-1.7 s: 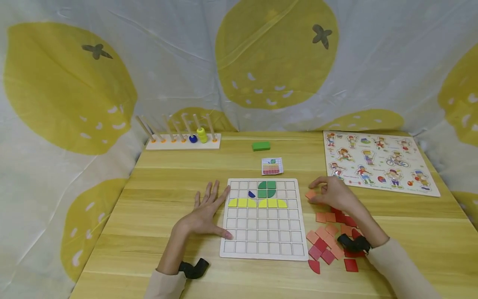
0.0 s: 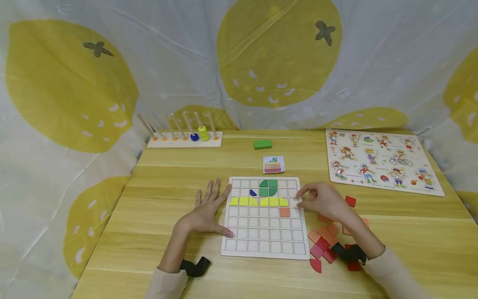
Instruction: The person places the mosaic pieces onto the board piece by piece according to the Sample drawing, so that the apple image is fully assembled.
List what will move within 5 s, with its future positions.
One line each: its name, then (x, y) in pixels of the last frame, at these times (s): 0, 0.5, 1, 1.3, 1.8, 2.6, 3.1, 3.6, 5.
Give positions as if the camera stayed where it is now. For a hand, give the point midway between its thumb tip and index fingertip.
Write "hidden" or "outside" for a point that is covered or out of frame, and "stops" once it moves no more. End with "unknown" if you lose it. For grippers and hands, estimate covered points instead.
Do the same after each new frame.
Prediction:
orange square tile: (330, 189) (330, 189) (324, 192) (322, 194) (285, 208) (274, 213) stops
orange square tile: (319, 202) (319, 202) (319, 202) (319, 202) (319, 202) (319, 202) (319, 202) (313, 204) (266, 211)
right hand: (294, 203) (326, 193) (320, 195) (317, 195) (280, 210) (273, 211) (315, 207) (308, 207) (261, 214)

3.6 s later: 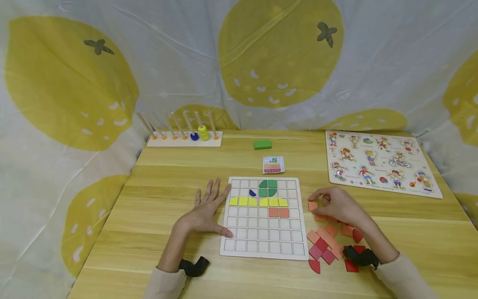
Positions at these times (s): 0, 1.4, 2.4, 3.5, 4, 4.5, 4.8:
orange square tile: (313, 205) (265, 212) stops
orange square tile: (320, 218) (320, 218) (320, 218) (304, 207) (257, 210) stops
right hand: (307, 208) (260, 214) (312, 210) (302, 210) (255, 212) (251, 212) (250, 213)

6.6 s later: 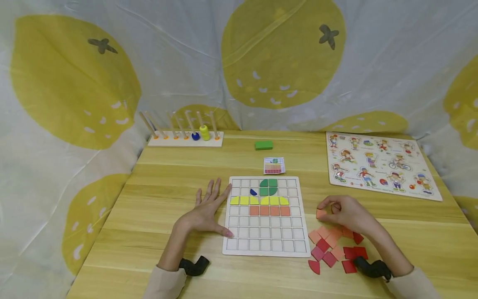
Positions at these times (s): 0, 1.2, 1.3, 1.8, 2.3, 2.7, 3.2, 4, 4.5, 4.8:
orange square tile: (321, 214) (247, 211) stops
orange square tile: (314, 237) (314, 237) (314, 237) (314, 237) (314, 237) (314, 237) (314, 237) (315, 218) (308, 209) (263, 209)
right hand: (316, 217) (243, 214) (242, 214) (239, 212) (240, 213) (246, 208) (307, 226) (309, 221) (302, 213) (261, 212)

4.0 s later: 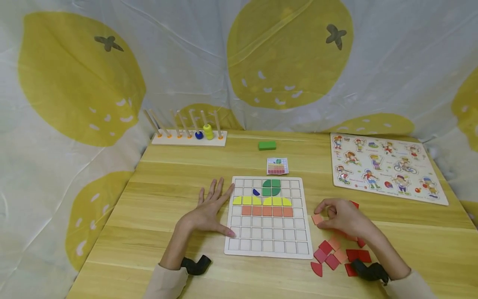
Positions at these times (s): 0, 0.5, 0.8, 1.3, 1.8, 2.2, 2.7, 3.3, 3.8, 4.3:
orange square tile: (318, 219) (311, 210) (266, 209) (240, 211) stops
orange square tile: (327, 231) (327, 231) (327, 231) (327, 231) (327, 231) (327, 231) (330, 226) (333, 222) (329, 223) (327, 226)
right hand: (312, 223) (305, 214) (264, 213) (236, 213) (233, 213) (233, 212) (264, 206) (327, 233) (323, 225) (322, 228)

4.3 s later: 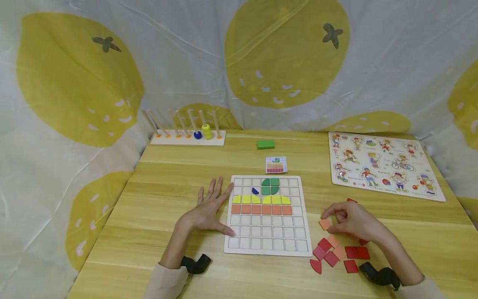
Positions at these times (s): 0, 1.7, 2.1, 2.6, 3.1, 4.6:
orange square tile: (325, 223) (288, 219) stops
orange square tile: (333, 241) (333, 241) (333, 241) (333, 239) (331, 229) (277, 220)
right hand: (320, 226) (284, 220) (307, 222) (324, 245) (324, 234) (272, 221)

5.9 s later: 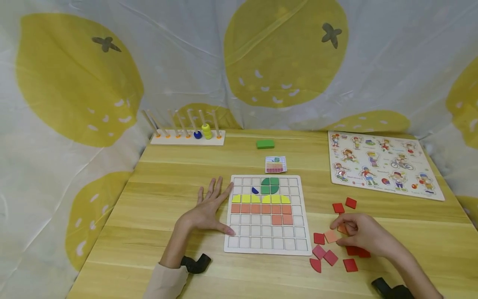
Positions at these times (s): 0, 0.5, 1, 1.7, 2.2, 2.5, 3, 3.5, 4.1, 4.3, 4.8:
orange square tile: (331, 236) (330, 233) (283, 220) (267, 218) (266, 219) (266, 219) (266, 219) (266, 219) (266, 219) hidden hidden
orange square tile: (342, 228) (342, 228) (342, 228) (342, 228) (342, 228) (343, 228) (344, 227) (336, 226) (289, 223) (264, 219) (257, 219)
right hand: (328, 239) (326, 235) (283, 223) (263, 219) (273, 217) (318, 222) (336, 231) (331, 231) (286, 225) (262, 223) (252, 221)

